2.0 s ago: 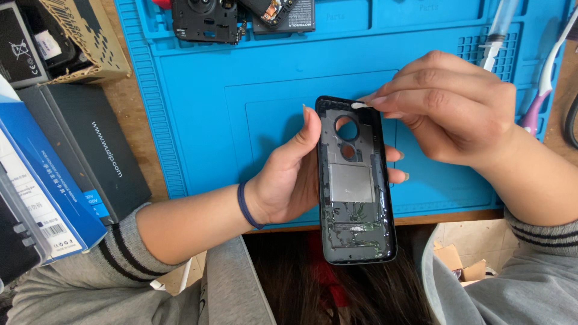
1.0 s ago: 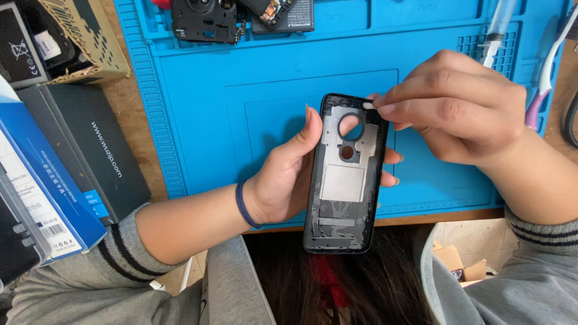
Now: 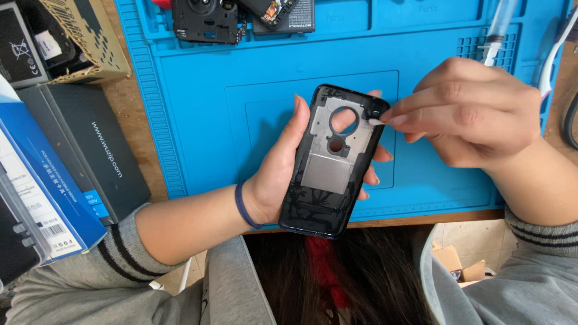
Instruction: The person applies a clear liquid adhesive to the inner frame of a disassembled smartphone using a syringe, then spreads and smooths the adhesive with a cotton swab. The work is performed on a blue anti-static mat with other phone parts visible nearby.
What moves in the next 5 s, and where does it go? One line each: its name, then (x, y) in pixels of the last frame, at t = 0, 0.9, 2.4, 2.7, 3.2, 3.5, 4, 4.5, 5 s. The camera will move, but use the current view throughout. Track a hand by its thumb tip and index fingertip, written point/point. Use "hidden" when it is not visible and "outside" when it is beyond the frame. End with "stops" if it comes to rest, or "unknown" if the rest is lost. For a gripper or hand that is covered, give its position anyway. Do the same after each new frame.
black phone back cover: (333, 162) (334, 162) (344, 156) (350, 163) (342, 151) (341, 150) (336, 146) (339, 146) (344, 151)
white cotton swab: (382, 123) (391, 118) (381, 137) (391, 96) (378, 126) (377, 130) (373, 149) (392, 133) (405, 91)
left hand: (297, 102)/(377, 103) (302, 105)/(383, 108) (310, 115)/(362, 103) (327, 129)/(375, 117) (312, 119)/(351, 98) (309, 118)/(348, 98) (300, 109)/(357, 101) (304, 113)/(355, 98) (313, 115)/(367, 103)
right hand: (428, 109)/(401, 126) (438, 97)/(413, 119) (411, 118)/(390, 134) (440, 85)/(405, 99) (408, 139)/(372, 143) (393, 147)/(367, 146) (378, 168)/(366, 155) (390, 140)/(390, 126) (411, 95)/(409, 98)

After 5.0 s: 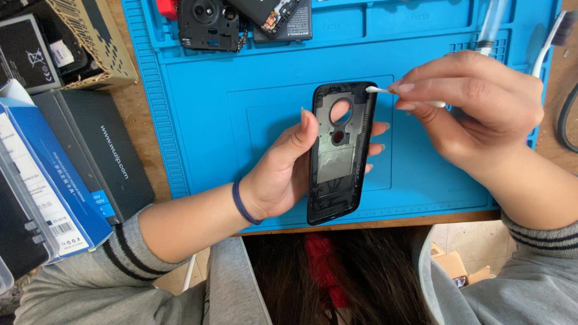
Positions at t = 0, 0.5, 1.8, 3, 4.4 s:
black phone back cover: (340, 152) (340, 153) (323, 141) (313, 131) (333, 120)
white cotton swab: (397, 94) (397, 95) (357, 161) (338, 194) (362, 134)
left hand: (310, 117)/(363, 106) (308, 117)/(362, 106) (282, 99)/(356, 100) (267, 94)/(343, 88) (294, 103)/(349, 110)
right hand: (403, 97)/(401, 100) (409, 99)/(402, 101) (373, 178)/(363, 168) (362, 223)/(343, 212) (361, 140)/(358, 115)

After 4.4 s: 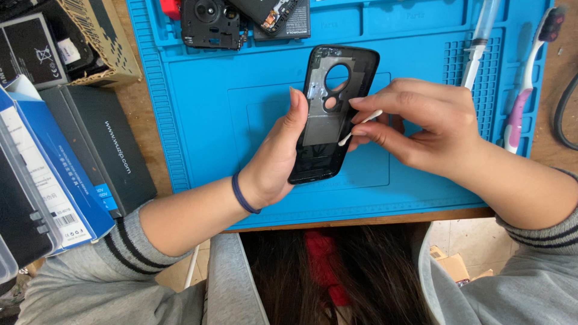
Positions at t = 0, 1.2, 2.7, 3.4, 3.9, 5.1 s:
black phone back cover: (331, 115) (331, 114) (334, 115) (337, 121) (327, 129) (322, 121)
white cotton swab: (359, 127) (356, 129) (340, 150) (338, 151) (338, 157) (340, 144)
left hand: (294, 98)/(348, 105) (293, 93)/(348, 99) (295, 93)/(354, 97) (297, 98)/(345, 88) (283, 82)/(349, 94) (277, 73)/(337, 54)
right hand: (358, 133)/(356, 109) (355, 134)/(379, 113) (336, 157)/(357, 143) (334, 156)/(350, 143) (336, 166)/(347, 152) (340, 153)/(350, 131)

